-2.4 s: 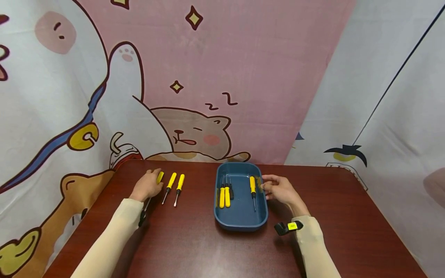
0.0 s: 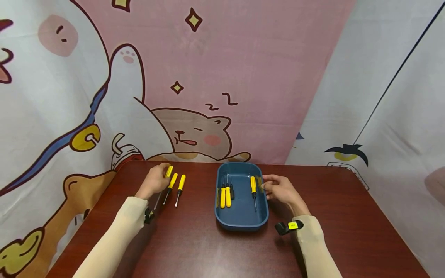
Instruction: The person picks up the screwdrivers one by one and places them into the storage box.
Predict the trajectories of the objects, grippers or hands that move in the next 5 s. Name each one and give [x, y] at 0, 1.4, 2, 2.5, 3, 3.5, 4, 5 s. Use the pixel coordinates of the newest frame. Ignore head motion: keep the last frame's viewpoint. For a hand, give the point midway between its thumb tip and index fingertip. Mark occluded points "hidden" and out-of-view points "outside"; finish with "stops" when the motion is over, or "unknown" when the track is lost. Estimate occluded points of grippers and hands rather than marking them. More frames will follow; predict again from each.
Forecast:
long yellow-handled screwdriver: [167, 175] [190, 171] [203, 170] [213, 169] [222, 169] [232, 173] [238, 178] [244, 188]
left hand: [173, 171] [197, 165] [211, 164] [221, 162] [229, 163] [240, 166] [245, 172] [251, 182]

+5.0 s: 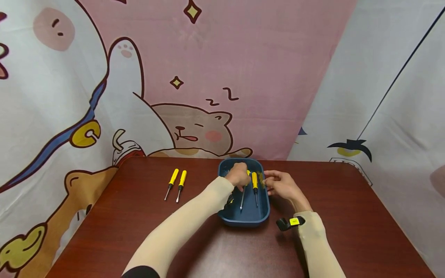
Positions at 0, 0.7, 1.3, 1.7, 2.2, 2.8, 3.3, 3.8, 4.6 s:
left hand: [252, 179] [255, 181] [257, 181] [257, 180] [258, 177] [263, 171] [260, 168] unknown

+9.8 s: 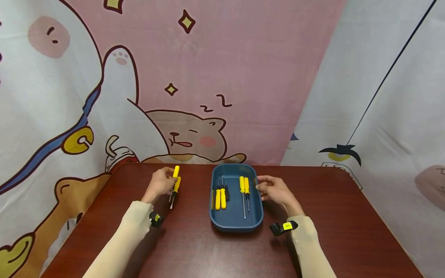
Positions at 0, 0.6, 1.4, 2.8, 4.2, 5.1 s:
short yellow-handled screwdriver: [174, 178] [182, 177] [192, 175] [218, 175] [230, 183] [236, 186]
left hand: [180, 175] [188, 173] [199, 170] [224, 170] [236, 181] [240, 182]

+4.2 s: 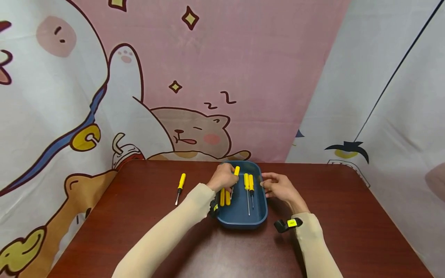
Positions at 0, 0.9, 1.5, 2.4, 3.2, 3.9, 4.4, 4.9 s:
short yellow-handled screwdriver: [234, 180] [240, 184] [242, 191] stops
left hand: [241, 178] [244, 179] [250, 186] [251, 186] [254, 176] [256, 167] [246, 163] [230, 162]

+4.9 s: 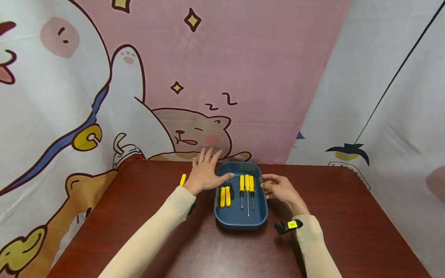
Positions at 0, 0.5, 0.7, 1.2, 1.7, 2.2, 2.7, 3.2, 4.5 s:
yellow-handled flathead screwdriver: [182, 183] [182, 183] [182, 183] [182, 183] [182, 183] [182, 183] [183, 183] [182, 182] [195, 177]
left hand: [231, 162] [216, 161] [210, 163] [199, 169] [189, 178] [187, 180] [187, 181] [187, 180] [202, 171]

